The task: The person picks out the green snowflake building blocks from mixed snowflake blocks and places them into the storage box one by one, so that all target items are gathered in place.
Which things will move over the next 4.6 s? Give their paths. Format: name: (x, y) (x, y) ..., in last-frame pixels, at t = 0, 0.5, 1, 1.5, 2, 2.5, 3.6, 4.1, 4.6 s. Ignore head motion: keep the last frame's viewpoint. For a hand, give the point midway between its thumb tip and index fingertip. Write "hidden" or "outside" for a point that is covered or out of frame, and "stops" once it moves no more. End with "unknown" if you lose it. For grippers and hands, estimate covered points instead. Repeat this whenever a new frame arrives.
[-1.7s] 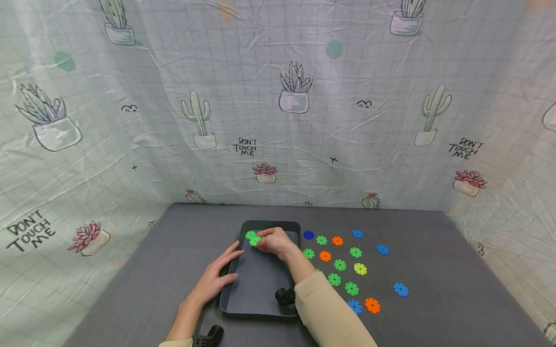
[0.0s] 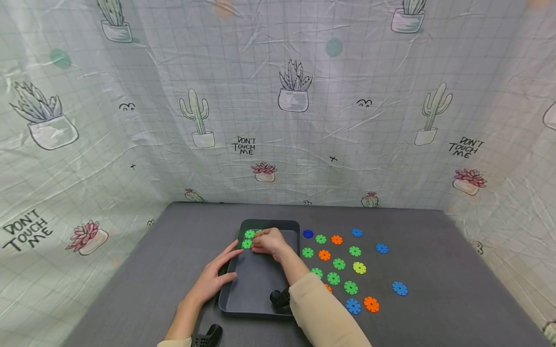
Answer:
right hand: (251, 240) (257, 233) (266, 224) (284, 222) (308, 229) (328, 240) (343, 270) (346, 278) (346, 283)

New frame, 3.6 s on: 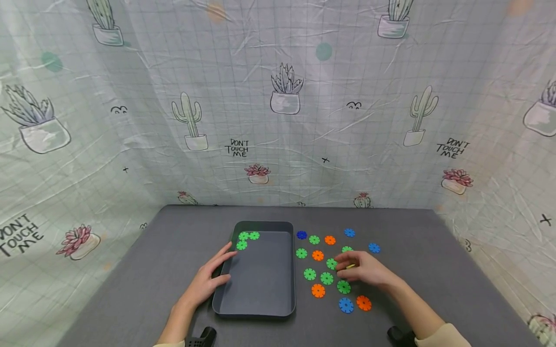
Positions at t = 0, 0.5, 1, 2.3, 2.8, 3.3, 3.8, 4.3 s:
green snowflake block: (344, 286) (344, 286) (344, 286) (346, 285) (347, 285) (341, 273) (328, 260) (310, 249)
right hand: (335, 269) (338, 277) (338, 282) (340, 288) (341, 288) (336, 271) (324, 256) (309, 246)

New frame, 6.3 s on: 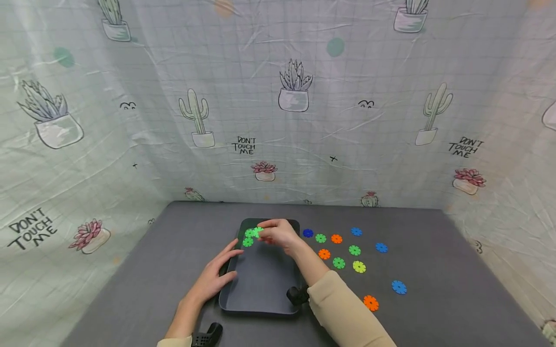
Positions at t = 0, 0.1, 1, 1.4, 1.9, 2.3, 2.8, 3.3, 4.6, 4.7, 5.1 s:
green snowflake block: (258, 232) (256, 234) (252, 251) (249, 253) stops
right hand: (255, 231) (254, 233) (250, 251) (247, 252) (248, 249) (250, 246) (258, 234) (275, 226) (320, 250) (322, 252) (327, 258)

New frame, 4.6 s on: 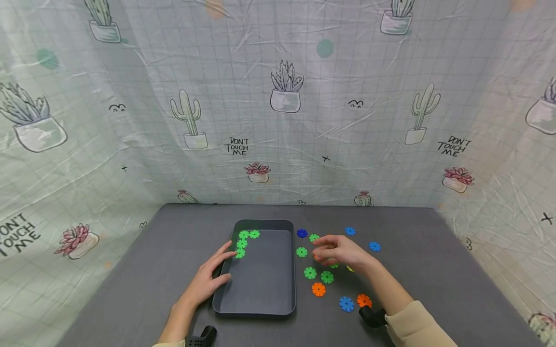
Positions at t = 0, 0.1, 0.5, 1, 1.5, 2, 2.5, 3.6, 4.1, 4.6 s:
green snowflake block: (327, 277) (327, 277) (327, 277) (327, 277) (327, 277) (327, 277) (327, 277) (330, 275) (321, 262) (297, 251)
right hand: (314, 250) (316, 251) (320, 258) (324, 264) (323, 271) (322, 276) (322, 280) (324, 278) (317, 262) (295, 249)

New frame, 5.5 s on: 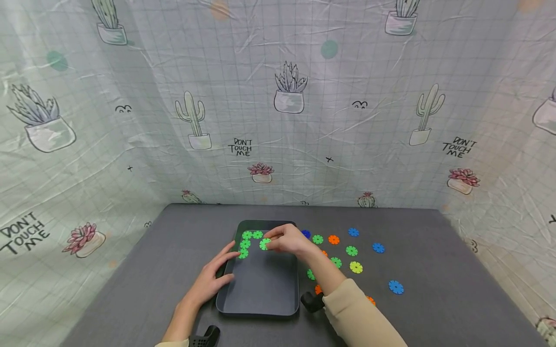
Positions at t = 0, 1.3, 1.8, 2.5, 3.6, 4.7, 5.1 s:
green snowflake block: (265, 244) (245, 260) (239, 265) stops
right hand: (263, 243) (245, 260) (243, 262) (248, 252) (295, 236) (337, 237) (345, 238)

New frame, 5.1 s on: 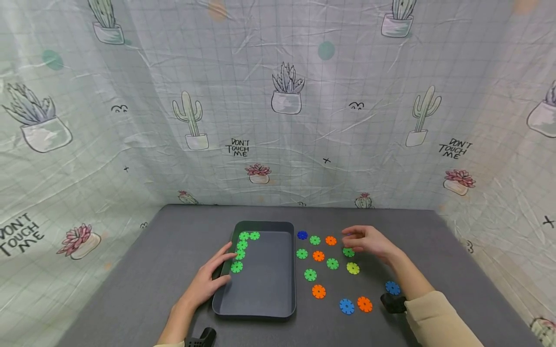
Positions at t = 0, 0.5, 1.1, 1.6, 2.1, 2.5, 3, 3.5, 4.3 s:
green snowflake block: (348, 252) (348, 252) (348, 252) (348, 252) (349, 251) (350, 250) (351, 251) (342, 247) (314, 241)
right hand: (342, 239) (347, 240) (346, 246) (348, 251) (346, 253) (347, 253) (348, 252) (341, 246) (313, 239)

